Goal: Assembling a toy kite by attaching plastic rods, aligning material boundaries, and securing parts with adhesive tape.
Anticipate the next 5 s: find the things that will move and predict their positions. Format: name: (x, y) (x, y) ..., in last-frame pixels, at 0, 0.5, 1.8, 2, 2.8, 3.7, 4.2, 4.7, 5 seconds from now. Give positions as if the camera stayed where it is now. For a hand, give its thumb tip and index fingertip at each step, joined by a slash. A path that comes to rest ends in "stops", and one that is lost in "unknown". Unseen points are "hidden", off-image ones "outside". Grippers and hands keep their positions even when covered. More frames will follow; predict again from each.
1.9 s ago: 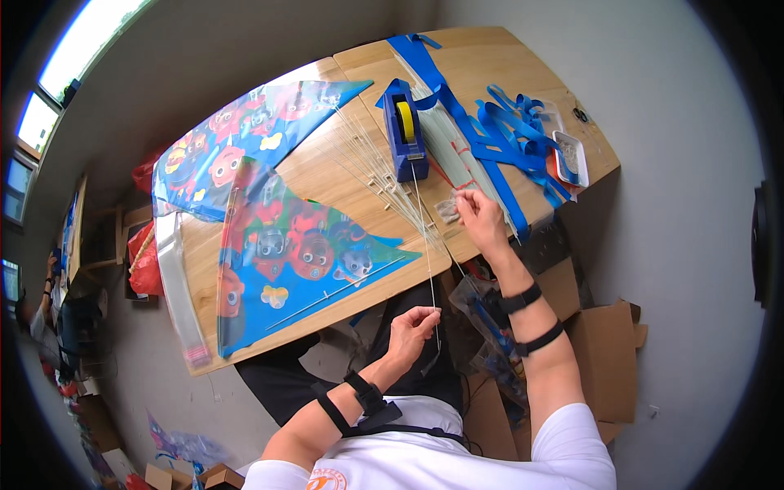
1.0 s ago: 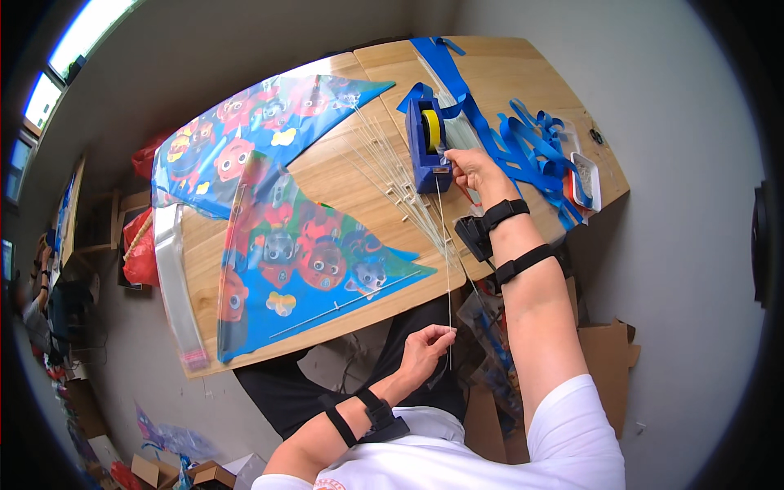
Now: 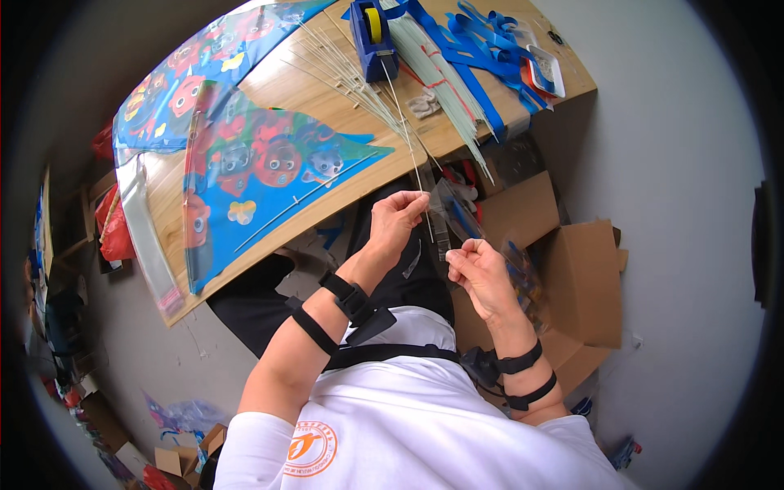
thin white plastic rod: (409, 145) (398, 179) (322, 66) stops
long strip of clear tape: (425, 171) (426, 177) (413, 174) (397, 168) (317, 307) (319, 288) (321, 294) (306, 279) (300, 230)
left hand: (427, 194)/(428, 199) (407, 236)/(409, 241) (379, 79)/(377, 89) (342, 61)/(340, 66) (243, 325)/(237, 327) (241, 316)/(242, 316) (250, 323)/(249, 324) (221, 325)/(222, 324) (211, 291)/(213, 287)
right hand: (449, 253)/(459, 247) (455, 261)/(458, 248) (439, 280)/(442, 267) (447, 277)/(447, 272) (411, 273)/(411, 265) (413, 236)/(413, 229) (411, 245)/(412, 242) (406, 229)/(405, 226) (393, 162)/(397, 157)

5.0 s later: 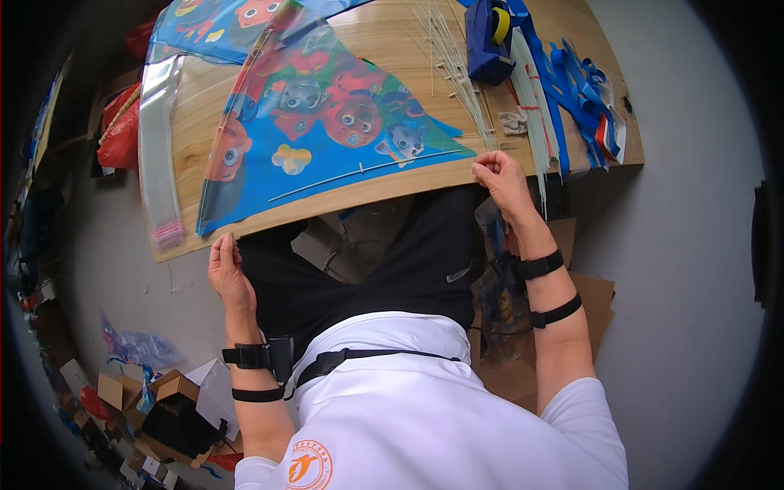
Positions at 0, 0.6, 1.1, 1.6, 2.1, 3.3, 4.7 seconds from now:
long strip of clear tape: (358, 202) (360, 179) (361, 176) (356, 179) (371, 177) (363, 177) (361, 176)
left hand: (226, 238)/(229, 233) (243, 209)/(243, 209) (247, 204)/(247, 205) (246, 211)/(245, 213) (261, 202)/(261, 206) (253, 207)/(252, 209) (251, 208)/(250, 210)
right hand: (473, 168)/(476, 163) (466, 150)/(480, 140) (465, 151)/(476, 144) (461, 150)/(473, 143) (474, 151)/(486, 145) (464, 151)/(477, 144) (466, 148)/(477, 142)

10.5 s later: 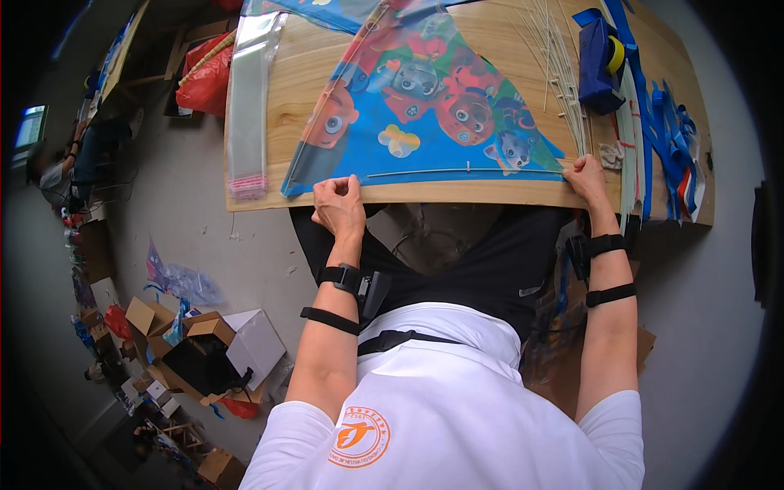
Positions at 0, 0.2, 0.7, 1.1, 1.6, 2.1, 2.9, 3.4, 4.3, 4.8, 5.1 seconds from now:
left hand: (355, 176)/(351, 185) (355, 175)/(351, 184) (355, 177)/(351, 186) (355, 177)/(351, 185) (356, 177)/(350, 185) (353, 178)/(344, 184) (349, 180)/(339, 183) (352, 179)/(342, 183) (389, 199)/(363, 164) (406, 207)/(387, 161) (401, 205)/(388, 159)
right hand: (565, 170)/(577, 168) (566, 171)/(577, 168) (565, 171)/(576, 167) (565, 171)/(576, 167) (566, 171)/(577, 168) (565, 172)/(574, 168) (561, 172)/(569, 167) (567, 171)/(572, 166) (488, 193)/(501, 155) (433, 210)/(452, 153) (476, 209)/(512, 158)

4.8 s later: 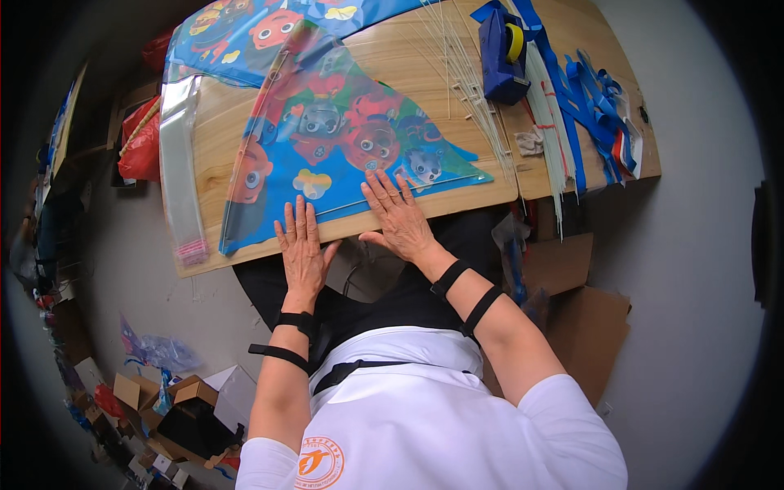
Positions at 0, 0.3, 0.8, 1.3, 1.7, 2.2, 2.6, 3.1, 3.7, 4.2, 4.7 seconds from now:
left hand: (337, 242)/(309, 203) (333, 242)/(309, 202) (337, 246)/(305, 203) (310, 249)/(263, 204) (293, 253)/(254, 204) (341, 255)/(309, 199) (350, 245)/(327, 192) unknown
right hand: (362, 239)/(367, 182) (404, 229)/(427, 171) (449, 209)/(487, 175) (470, 200)/(496, 171) (475, 202)/(504, 172) (423, 214)/(434, 173) (379, 224)/(384, 171) (447, 211)/(471, 165) (404, 222)/(415, 170) (404, 227)/(416, 172) (397, 207)/(417, 159)

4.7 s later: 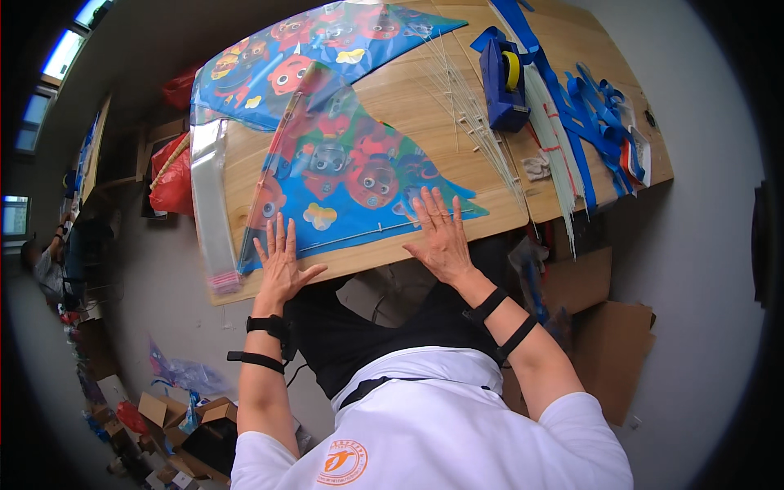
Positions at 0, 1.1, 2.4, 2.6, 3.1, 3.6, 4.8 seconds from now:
short piece of clear tape: hidden (509, 110) (393, 228) (389, 230) stops
left hand: (322, 272)/(293, 220) (489, 152)/(505, 136) (374, 270)/(379, 242) (375, 269)/(380, 241) stops
right hand: (409, 242)/(424, 196) (513, 111)/(521, 121) (398, 224)/(401, 227) (392, 225)/(395, 228) (392, 227)/(394, 230) (391, 227)/(394, 230) (386, 221)/(400, 212)

